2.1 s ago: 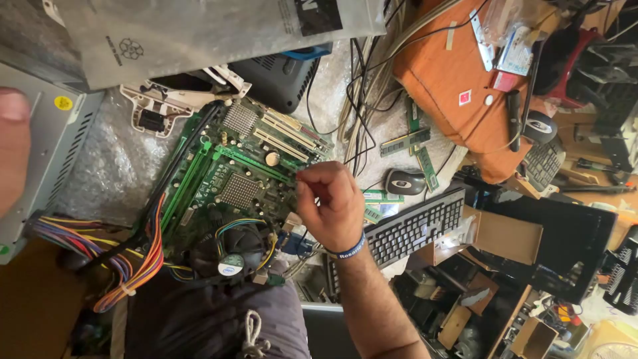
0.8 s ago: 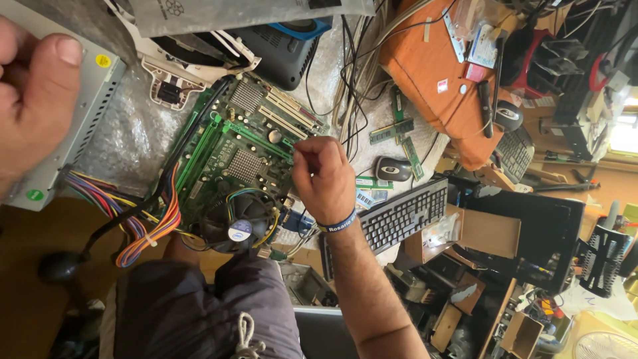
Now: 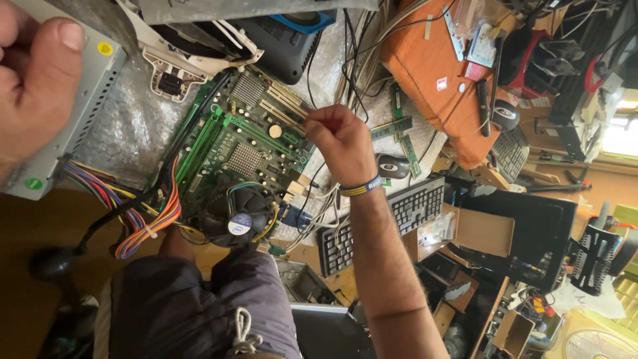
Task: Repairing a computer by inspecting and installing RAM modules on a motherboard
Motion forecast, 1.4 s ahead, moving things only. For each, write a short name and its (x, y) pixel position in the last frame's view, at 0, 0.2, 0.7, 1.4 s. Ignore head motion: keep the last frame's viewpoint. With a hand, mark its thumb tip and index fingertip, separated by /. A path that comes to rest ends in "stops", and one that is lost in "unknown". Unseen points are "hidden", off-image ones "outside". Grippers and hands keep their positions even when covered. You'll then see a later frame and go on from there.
left hand: (69, 27)/(44, 59) (66, 27)/(45, 58) (69, 26)/(50, 54) (73, 23)/(56, 47)

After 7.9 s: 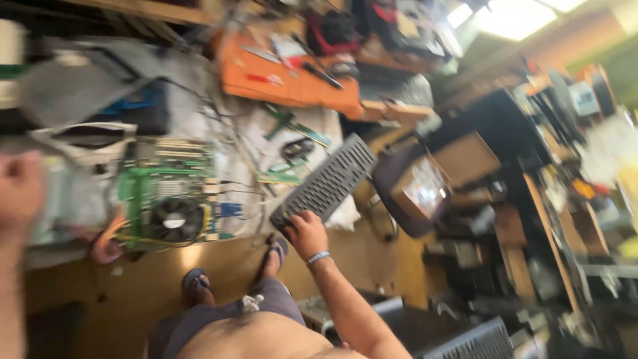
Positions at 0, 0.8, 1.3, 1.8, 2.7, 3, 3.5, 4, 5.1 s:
left hand: (31, 151)/(30, 166) (33, 150)/(19, 173) (33, 148)/(24, 173) (32, 150)/(18, 174) (31, 148)/(17, 174) (30, 150)/(14, 175) (30, 147)/(19, 173) stops
right hand: (286, 227)/(289, 219) (303, 214)/(303, 214) (312, 214)/(313, 206) (311, 217)/(309, 207) (314, 215)/(311, 207) (313, 216)/(312, 208) (312, 217)/(311, 208) (314, 216)/(311, 207) (317, 210)/(317, 206)

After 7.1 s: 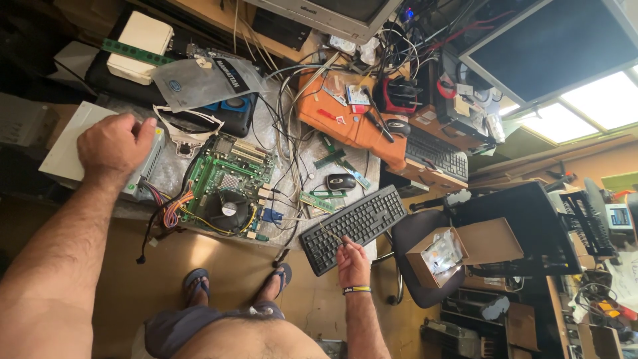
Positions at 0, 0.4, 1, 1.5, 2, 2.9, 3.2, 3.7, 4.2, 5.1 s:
thin metal screwdriver: (333, 233) (332, 233) (332, 233) (333, 234) (339, 238) (337, 235) (338, 236) (334, 229) (339, 238) (346, 237)

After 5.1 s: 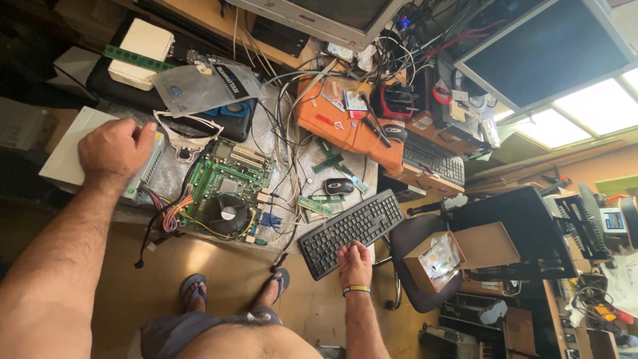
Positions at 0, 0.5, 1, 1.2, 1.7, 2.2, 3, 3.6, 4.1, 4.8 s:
thin metal screwdriver: (344, 241) (324, 241) (325, 236) (333, 231) (344, 229) (351, 222) (351, 217) (359, 198) stops
right hand: (355, 245)/(354, 242) (331, 248)/(336, 243) (331, 245)/(332, 244) (339, 239)/(337, 235) (357, 228)/(355, 229) (360, 223)/(357, 226) (360, 218)/(367, 221) (363, 203)/(366, 204) stops

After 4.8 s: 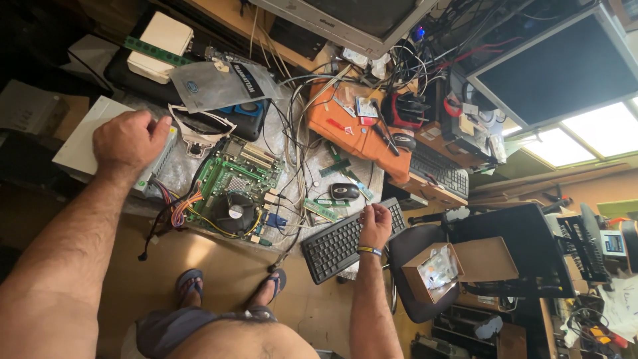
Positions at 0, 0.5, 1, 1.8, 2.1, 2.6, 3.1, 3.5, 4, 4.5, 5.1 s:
left hand: (169, 118)/(150, 131) (168, 120)/(150, 133) (168, 119)/(149, 133) (169, 118)/(150, 132) (167, 119)/(149, 132) (169, 118)/(150, 132) (163, 120)/(140, 133) (174, 125)/(154, 133) (172, 131)/(142, 100) (173, 128)/(147, 114) (173, 131)/(146, 113)
right hand: (370, 206)/(371, 206) (371, 208)/(370, 209) (369, 209)/(368, 210) (368, 209)/(368, 211) (368, 209)/(368, 211) (369, 208)/(369, 209) (366, 211)/(367, 210) (364, 209)/(366, 209) (357, 209)/(359, 208) (359, 209)/(359, 211) (355, 204)/(356, 205)

